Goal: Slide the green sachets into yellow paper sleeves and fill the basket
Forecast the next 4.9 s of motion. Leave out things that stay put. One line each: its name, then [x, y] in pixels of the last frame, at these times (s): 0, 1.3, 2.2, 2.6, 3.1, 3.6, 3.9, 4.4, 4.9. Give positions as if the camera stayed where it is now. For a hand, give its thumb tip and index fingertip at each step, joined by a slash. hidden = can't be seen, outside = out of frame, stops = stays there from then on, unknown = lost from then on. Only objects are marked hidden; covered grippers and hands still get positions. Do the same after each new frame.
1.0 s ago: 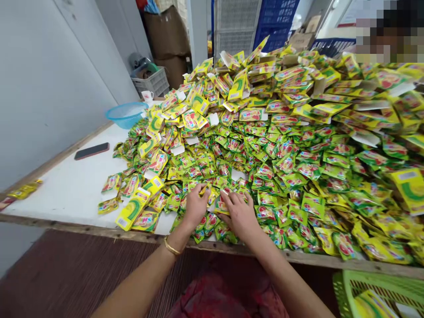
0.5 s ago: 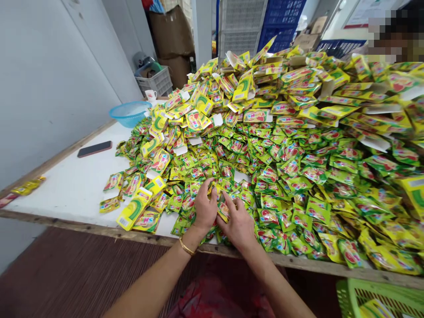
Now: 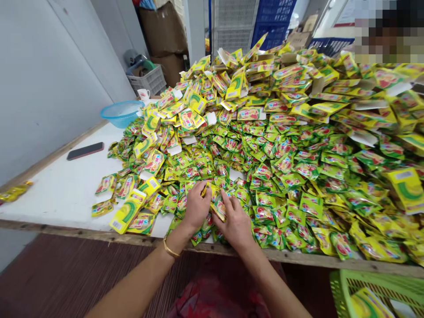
yellow paper sleeve: [127, 212] [127, 212] [127, 212] [127, 212] [120, 215] [189, 203] [227, 230] [230, 210] [223, 211]
left hand: [210, 188]/[214, 185] [211, 196]/[211, 197] [214, 203]/[219, 209] [216, 213]/[216, 215] [161, 197]/[162, 182] [197, 203]/[186, 175] [194, 205]/[200, 194] [155, 200]/[158, 198] [164, 203]/[167, 196]

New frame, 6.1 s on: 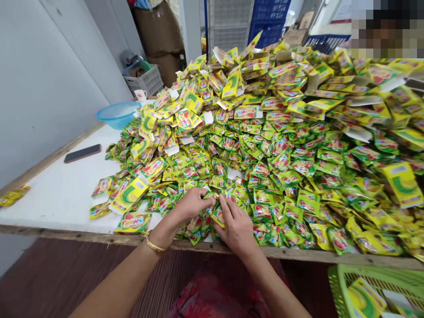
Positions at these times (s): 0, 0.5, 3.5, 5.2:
left hand: [215, 200]/[208, 206] [213, 203]/[222, 202] [218, 201]/[219, 197] [168, 191]/[173, 190]
right hand: [217, 218]/[220, 195] [217, 219]/[220, 197] [215, 216]/[229, 194] unknown

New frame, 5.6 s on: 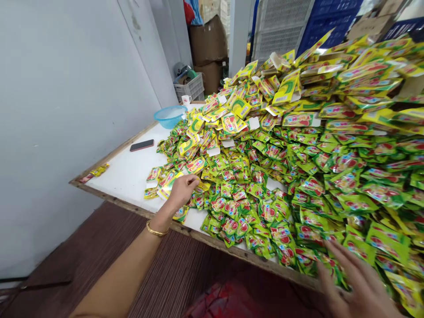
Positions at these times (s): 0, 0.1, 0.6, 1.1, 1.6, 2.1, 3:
yellow paper sleeve: [180, 213] [180, 213] [180, 213] [180, 213] [180, 213] [174, 211] [265, 221]
small yellow sachet: [203, 186] [202, 189] [205, 189] [227, 213] [248, 212] [238, 213] [261, 213]
left hand: [197, 182]/[200, 185] [199, 183]/[202, 186] [205, 197]/[207, 195] [233, 204]/[228, 205] [246, 204]/[244, 206] [180, 206]/[177, 201] [263, 212]/[262, 211]
right hand: [307, 262]/[309, 238] [286, 254]/[286, 231] [251, 251]/[249, 233] [240, 210]/[240, 216] [250, 214]/[251, 220] [237, 211]/[243, 216] [264, 215]/[264, 221]

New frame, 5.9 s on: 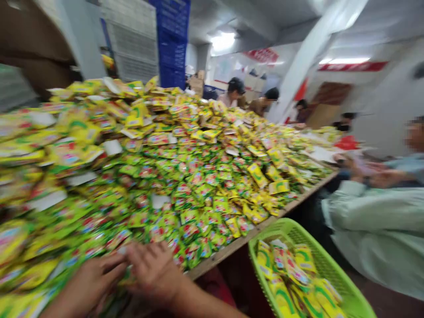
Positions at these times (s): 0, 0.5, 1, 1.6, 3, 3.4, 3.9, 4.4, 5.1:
yellow paper sleeve: outside outside outside [139, 257] [128, 269] [131, 265] [126, 271] stops

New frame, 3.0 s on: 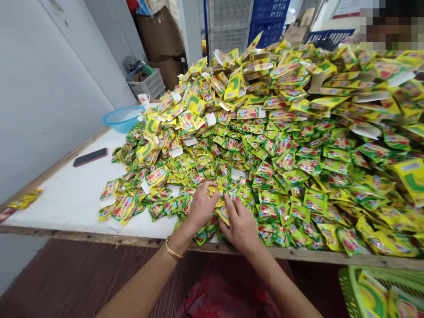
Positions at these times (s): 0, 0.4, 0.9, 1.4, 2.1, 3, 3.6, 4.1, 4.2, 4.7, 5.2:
yellow paper sleeve: [157, 177] [157, 177] [157, 177] [157, 177] [157, 177] [157, 177] [157, 177] [155, 176] [156, 177] [227, 221] [226, 221]
left hand: [217, 192]/[217, 187] [219, 192]/[219, 180] [213, 202]/[219, 199] [212, 200]/[215, 208] [220, 202]/[222, 207] [215, 195]/[222, 190] [218, 212]/[229, 211] [172, 185]/[170, 169] [160, 184]/[156, 168] [225, 220]/[229, 199] [159, 188]/[160, 193]

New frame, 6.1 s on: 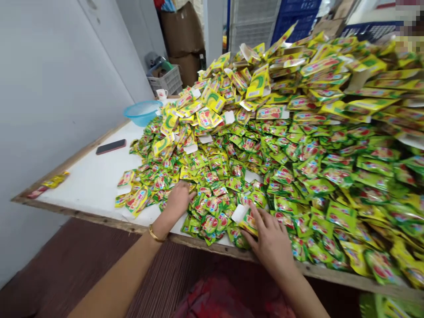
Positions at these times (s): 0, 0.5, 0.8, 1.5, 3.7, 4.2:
yellow paper sleeve: [248, 220] [243, 216] [234, 215] [236, 217] hidden hidden
yellow paper sleeve: [136, 200] [136, 200] [136, 200] [136, 200] [142, 195] [209, 206]
green sachet: hidden [179, 183] [221, 199] hidden hidden hidden
left hand: [195, 193]/[192, 191] [185, 184]/[187, 181] [220, 204]/[225, 195] [228, 203]/[227, 213] [165, 191]/[165, 178] [206, 215]/[206, 187]
right hand: [245, 226]/[251, 205] [237, 221]/[241, 202] [229, 220]/[233, 200] [230, 221]/[235, 201] unknown

